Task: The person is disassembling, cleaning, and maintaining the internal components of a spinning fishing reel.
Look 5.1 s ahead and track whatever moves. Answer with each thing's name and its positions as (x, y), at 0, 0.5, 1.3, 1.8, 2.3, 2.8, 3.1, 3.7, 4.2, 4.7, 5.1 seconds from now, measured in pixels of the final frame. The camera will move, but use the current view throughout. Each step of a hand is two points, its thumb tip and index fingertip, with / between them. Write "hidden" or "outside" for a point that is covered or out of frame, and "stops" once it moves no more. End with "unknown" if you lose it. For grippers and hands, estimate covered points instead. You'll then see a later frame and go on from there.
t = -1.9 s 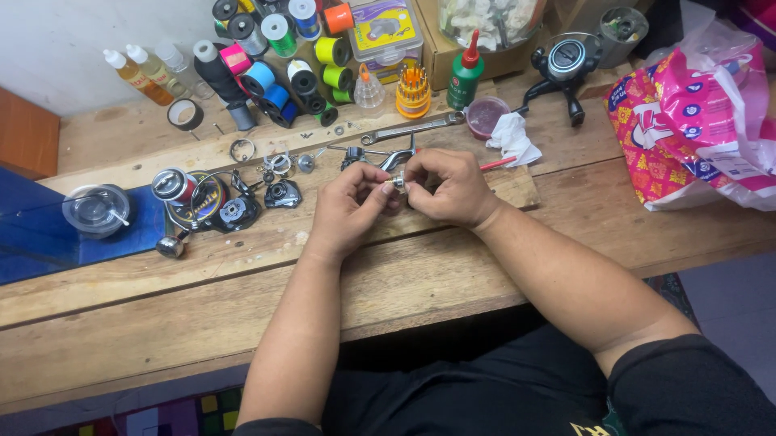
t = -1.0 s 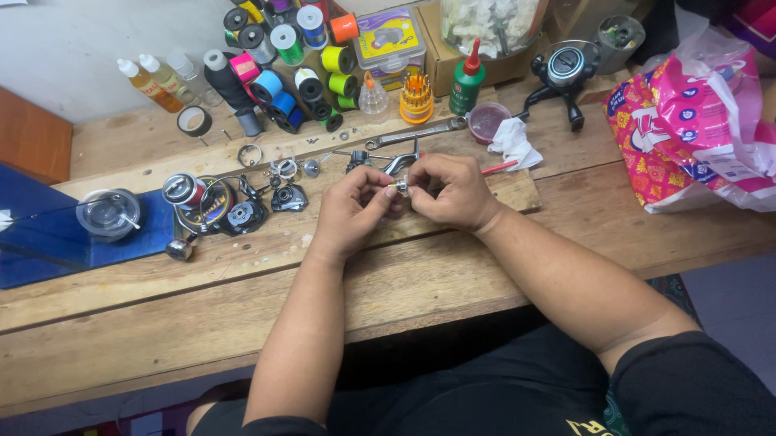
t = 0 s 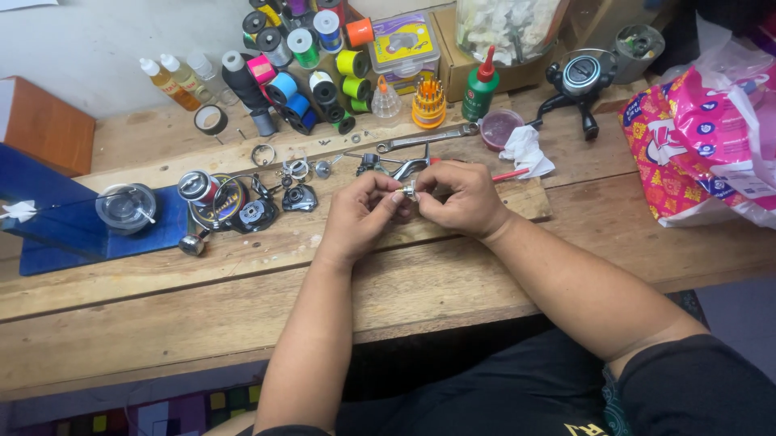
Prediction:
small metal pinion gear assembly: (407, 191) (408, 193) (406, 190) (405, 191) (407, 190) (408, 189) (408, 190) (412, 190) (403, 184) (395, 178) (405, 185)
small black ring: hidden hidden hidden hidden hidden hidden hidden hidden (428, 210) (422, 206) (434, 182)
right hand: (416, 191)/(416, 190) (417, 195)/(415, 193) (415, 194)/(413, 191) (415, 193)/(413, 191) (414, 191)/(414, 189) (415, 191)/(415, 188) (416, 190)/(414, 189) (422, 191)/(419, 189) (430, 193)/(423, 164) (426, 210)/(424, 199) (439, 189)/(436, 179)

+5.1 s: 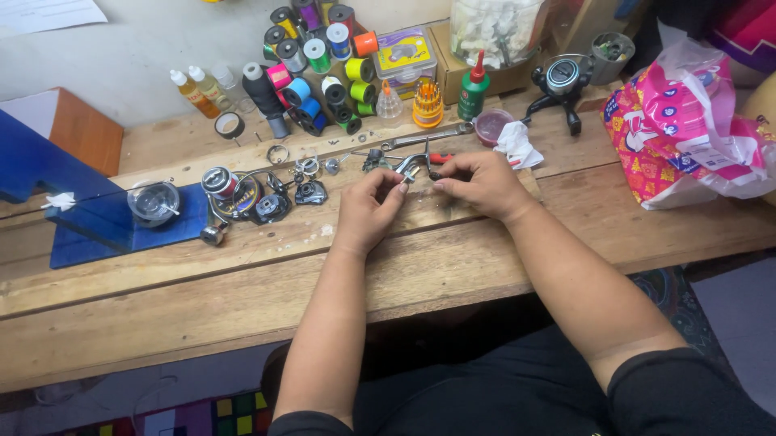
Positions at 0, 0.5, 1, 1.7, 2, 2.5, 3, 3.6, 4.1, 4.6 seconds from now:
small metal pinion gear assembly: (407, 178) (419, 186) (423, 188) (423, 187) (423, 188) (423, 189) (424, 187) (423, 190) (425, 189) (431, 183)
left hand: (404, 187)/(403, 182) (412, 194)/(412, 188) stops
right hand: (439, 184)/(436, 174) (433, 188)/(439, 175) (422, 197)/(424, 177) (429, 193)/(427, 177) (431, 190)/(429, 177) (428, 194)/(427, 177) (433, 190)/(429, 176) (430, 188)/(426, 181) (434, 188)/(429, 180) (439, 180)/(434, 173)

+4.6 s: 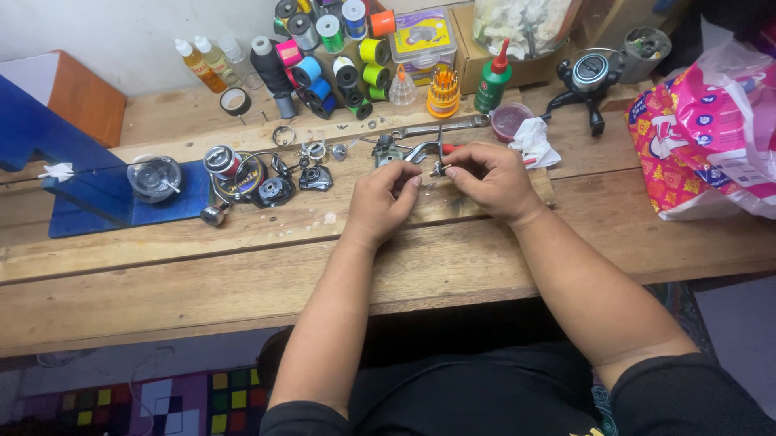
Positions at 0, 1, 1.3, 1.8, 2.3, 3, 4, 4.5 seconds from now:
small metal pinion gear assembly: (440, 171) (509, 145) (579, 137) (612, 131) (608, 129) (593, 112) (582, 112) (582, 112)
left hand: (418, 180)/(422, 174) (422, 181)/(422, 178) (472, 190)/(471, 179) (538, 183)/(545, 165) (530, 183)/(537, 166) (531, 180)/(535, 166) (529, 178)/(534, 165) (514, 163)/(521, 157)
right hand: (448, 168)/(444, 160) (518, 142)/(514, 131) (583, 134)/(582, 121) (613, 129)/(613, 116) (607, 130)/(609, 113) (591, 112)/(596, 101) (589, 115)/(597, 97) (594, 115)/(606, 103)

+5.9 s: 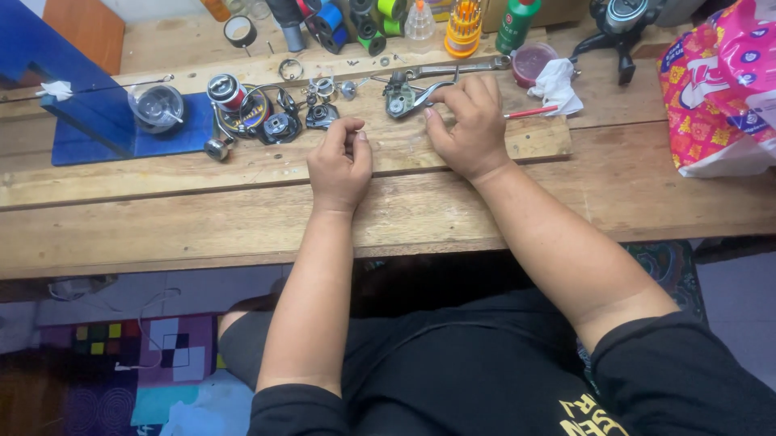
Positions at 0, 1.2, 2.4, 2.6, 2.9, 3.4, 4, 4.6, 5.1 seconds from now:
left hand: (358, 136)/(361, 126) (358, 133)/(361, 124) (358, 130)/(361, 122) (357, 130)/(360, 122) (356, 131)/(359, 123) (355, 128)/(354, 114) (380, 120)/(373, 105) stops

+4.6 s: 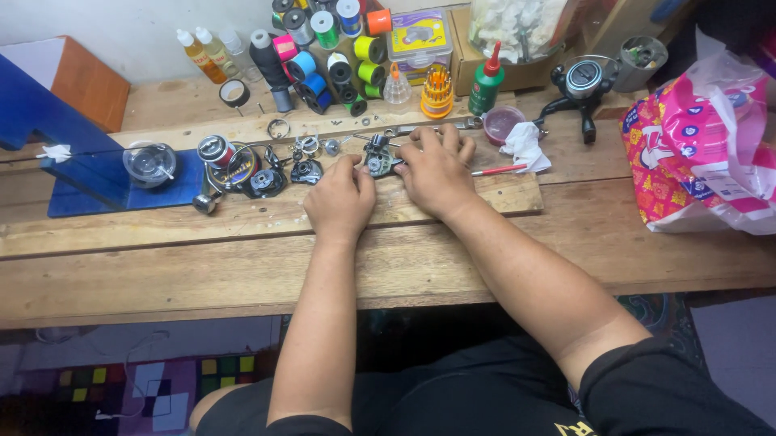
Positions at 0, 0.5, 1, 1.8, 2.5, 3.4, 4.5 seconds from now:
open fishing reel body with stem: (380, 159) (378, 158) (387, 139) (394, 132) stops
right hand: (400, 168)/(402, 160) (399, 169)/(403, 163) (404, 154)/(410, 147) (409, 147)/(416, 143) stops

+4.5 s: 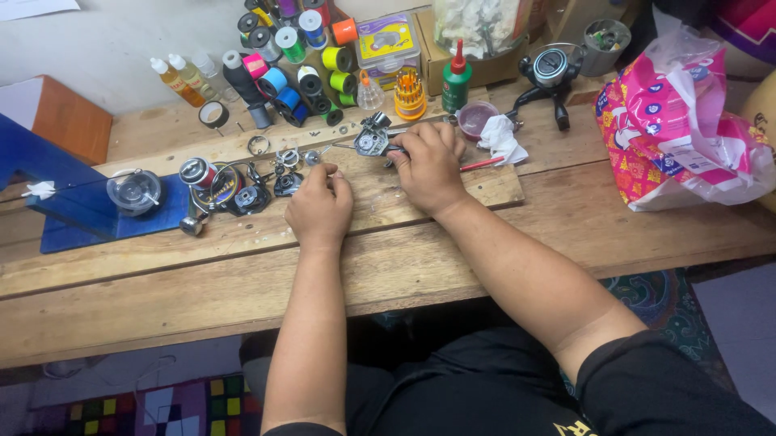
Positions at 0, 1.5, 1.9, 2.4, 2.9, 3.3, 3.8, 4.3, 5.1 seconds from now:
open fishing reel body with stem: (371, 138) (370, 144) (371, 143) (359, 171) (346, 173) (357, 177) (346, 172) (350, 176) (358, 189)
crumpled white tissue: (502, 139) (502, 139) (502, 139) (502, 139) (502, 139) (502, 139) (500, 135) (519, 89) (412, 153)
left hand: (338, 177)/(334, 172) (338, 176)/(336, 171) (340, 175)/(338, 170) (349, 153)/(357, 143) (344, 173)/(350, 157) (366, 190)/(355, 166) (354, 181)/(342, 160) (360, 185)/(350, 165) (351, 176)/(353, 163)
right hand: (388, 152)/(394, 145) (387, 159)/(394, 151) (387, 157)/(394, 150) (376, 172)/(378, 164) (397, 147)/(405, 114) (419, 126)/(417, 116) (515, 126)/(523, 125) (521, 97)/(535, 88) (415, 145)/(410, 140)

